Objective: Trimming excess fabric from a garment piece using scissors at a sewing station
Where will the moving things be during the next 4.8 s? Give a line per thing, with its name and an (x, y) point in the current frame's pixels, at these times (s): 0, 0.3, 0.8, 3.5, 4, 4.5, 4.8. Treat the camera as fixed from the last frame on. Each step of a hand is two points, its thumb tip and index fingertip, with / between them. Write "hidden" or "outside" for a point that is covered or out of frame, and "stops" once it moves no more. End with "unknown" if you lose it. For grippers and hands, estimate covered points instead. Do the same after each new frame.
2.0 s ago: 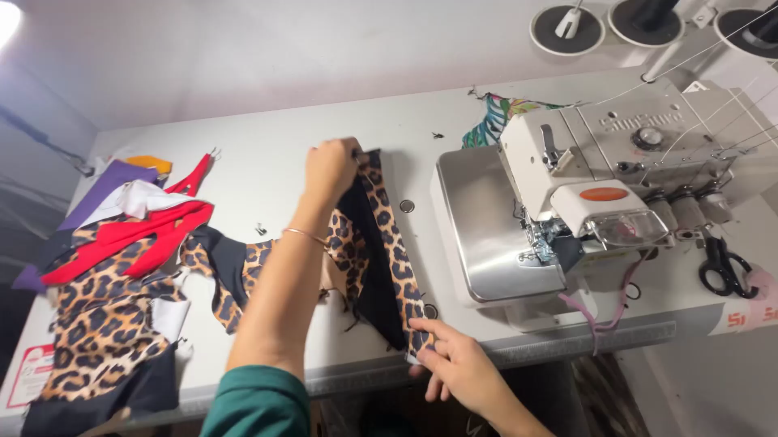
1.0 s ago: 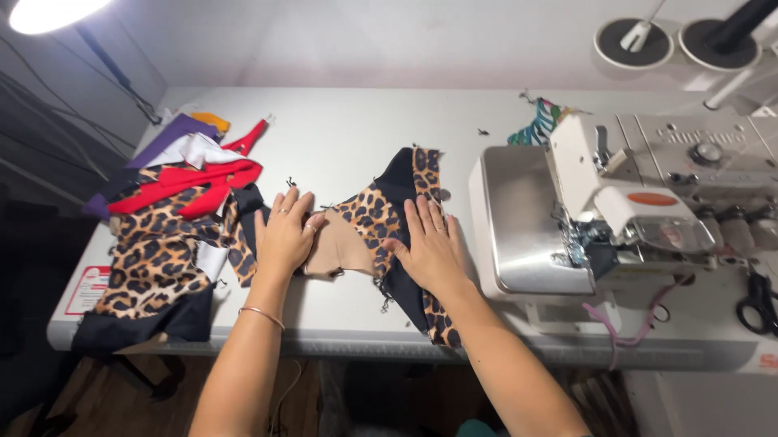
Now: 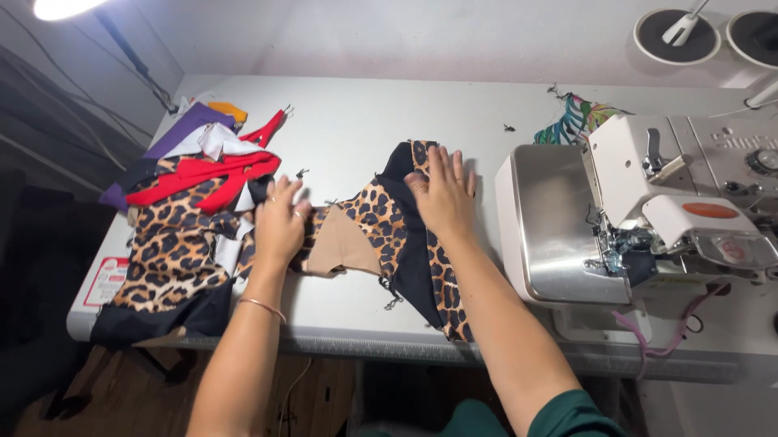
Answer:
leopard-print and black garment piece with white reverse and tan gusset: (359, 237) (349, 241) (404, 351) hidden hidden hidden (393, 299)
left hand: (307, 203)/(301, 182) (278, 249)/(275, 239) (403, 330)/(398, 309) unknown
right hand: (406, 173)/(431, 147) (439, 328)/(431, 281) (556, 381)/(535, 369) unknown

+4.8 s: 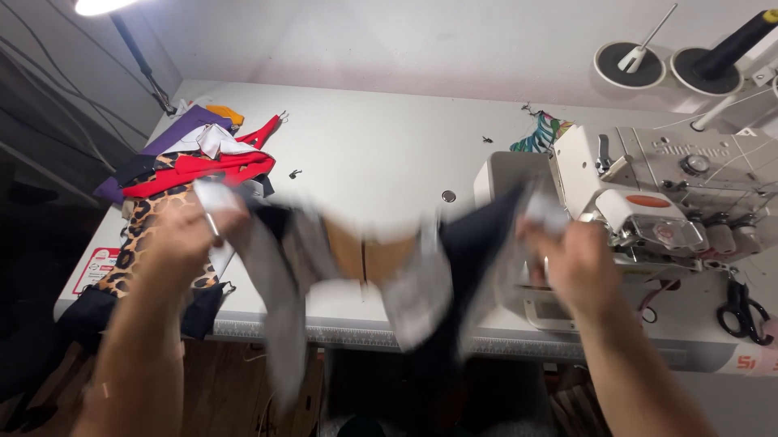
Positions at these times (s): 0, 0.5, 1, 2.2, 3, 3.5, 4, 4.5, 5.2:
leopard-print and black garment piece with white reverse and tan gusset: (371, 261) (358, 207) (387, 202) (355, 222) (371, 242) (370, 236) (403, 219) (408, 230) (404, 238)
left hand: (230, 225)/(246, 219) (244, 247)/(243, 244) (270, 236)/(305, 226) (306, 203)/(308, 184) (316, 249)/(330, 234) (460, 224)/(458, 213) (375, 151)/(377, 138) (355, 193)/(367, 161) (356, 206)/(364, 186)
right hand: (524, 238)/(531, 266) (477, 300)/(452, 286) (585, 229)/(517, 198) (414, 218)/(436, 188) (456, 327)/(463, 296) (452, 331)/(445, 297) (429, 292)/(418, 283) (467, 282)/(447, 292) (431, 312)/(429, 306)

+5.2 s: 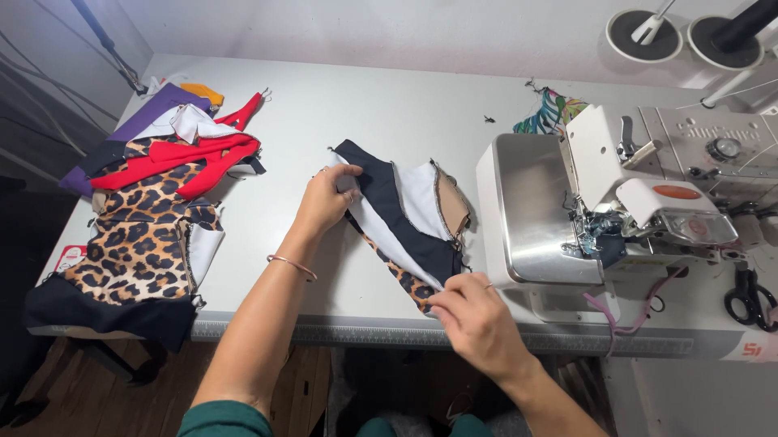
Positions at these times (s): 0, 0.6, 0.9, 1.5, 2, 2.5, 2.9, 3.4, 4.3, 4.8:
leopard-print and black garment piece with white reverse and tan gusset: (405, 227) (397, 230) (396, 224) (380, 224) (366, 233) (369, 234) (365, 235) (364, 226) (385, 208) (381, 226)
left hand: (352, 192)/(360, 171) (347, 196)/(341, 163) (318, 176)/(320, 158) (296, 162)/(294, 147) (254, 199)/(256, 177) (257, 199)/(263, 177) (262, 198)/(263, 179) (399, 292)/(386, 251) (363, 273)/(383, 259) (348, 273)/(371, 254)
right hand: (435, 308)/(434, 301) (455, 328)/(444, 336) (448, 331)/(438, 333) (436, 320)/(424, 311) (462, 312)/(437, 303) (450, 324)/(443, 307) (469, 327)/(457, 308) (492, 340)/(467, 332) (445, 270)/(413, 263) (418, 272)/(382, 271)

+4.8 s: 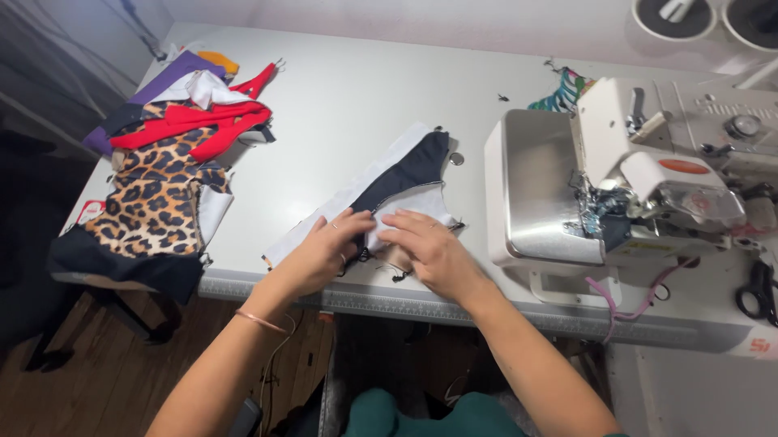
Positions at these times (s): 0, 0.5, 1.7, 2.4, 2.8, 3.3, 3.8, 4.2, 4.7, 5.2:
leopard-print and black garment piece with white reverse and tan gusset: (383, 200) (381, 204) (391, 205) (392, 202) (394, 206) (392, 206) (387, 205) (378, 201) (400, 211) (401, 223)
left hand: (350, 245)/(372, 228) (333, 252)/(365, 222) (283, 237)/(280, 238) (296, 242)/(291, 241) (293, 241)/(289, 240) (295, 248)/(288, 238) (284, 242)/(266, 221) (283, 245)/(296, 241) (290, 206)/(309, 209) (292, 211)/(307, 220)
right hand: (416, 246)/(381, 243) (414, 264)/(373, 255) (334, 262)/(342, 257) (337, 262)/(338, 255) (298, 262)/(305, 249) (304, 258)/(308, 255) (314, 255)/(307, 260) (378, 237)/(345, 234) (377, 287)/(365, 252) (363, 320)/(364, 262)

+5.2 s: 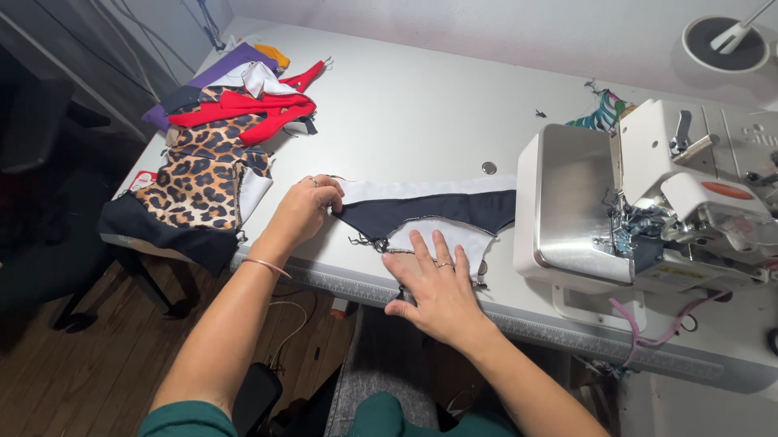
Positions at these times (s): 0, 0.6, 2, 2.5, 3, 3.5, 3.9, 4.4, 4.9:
leopard-print and black garment piece with white reverse and tan gusset: (425, 222) (418, 225) (419, 227) (410, 220) (429, 216) (433, 223) (434, 222) (431, 219) (423, 218)
left hand: (323, 199)/(336, 209) (357, 219)/(334, 205) (306, 174)/(312, 157) (336, 195)/(326, 176) (337, 195)/(328, 193) (334, 194)/(331, 191) (335, 192)/(336, 197) (332, 187)/(333, 190) (313, 188)/(308, 177)
right hand: (383, 310)/(388, 255) (429, 341)/(431, 289) outside (403, 199)/(402, 214) (344, 174)/(352, 187) (340, 180)/(353, 189) (340, 184)/(354, 191) (335, 179)/(342, 186) (379, 224)/(384, 222)

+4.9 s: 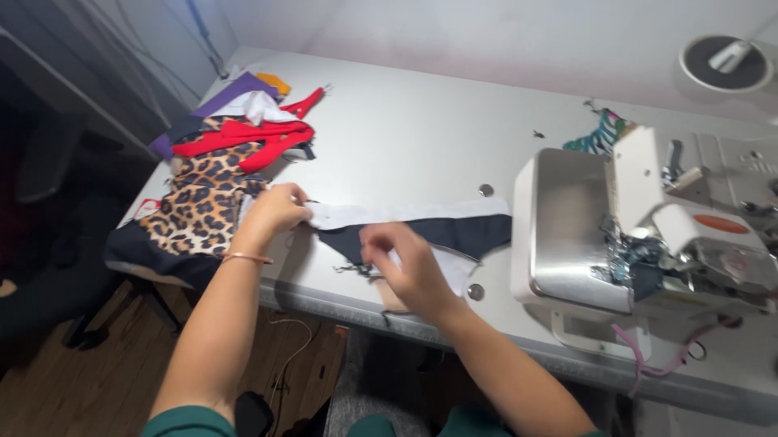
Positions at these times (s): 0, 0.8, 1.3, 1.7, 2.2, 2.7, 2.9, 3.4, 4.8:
leopard-print and black garment piece with white reverse and tan gusset: (419, 239) (396, 241) (382, 242) (413, 238) (434, 238) (439, 241) stops
right hand: (369, 251)/(374, 249) outside outside (713, 367)/(714, 360) (354, 220)/(359, 228) (364, 221)/(365, 230) (362, 225)/(365, 232) (360, 228)/(365, 233) (358, 233)/(364, 238)

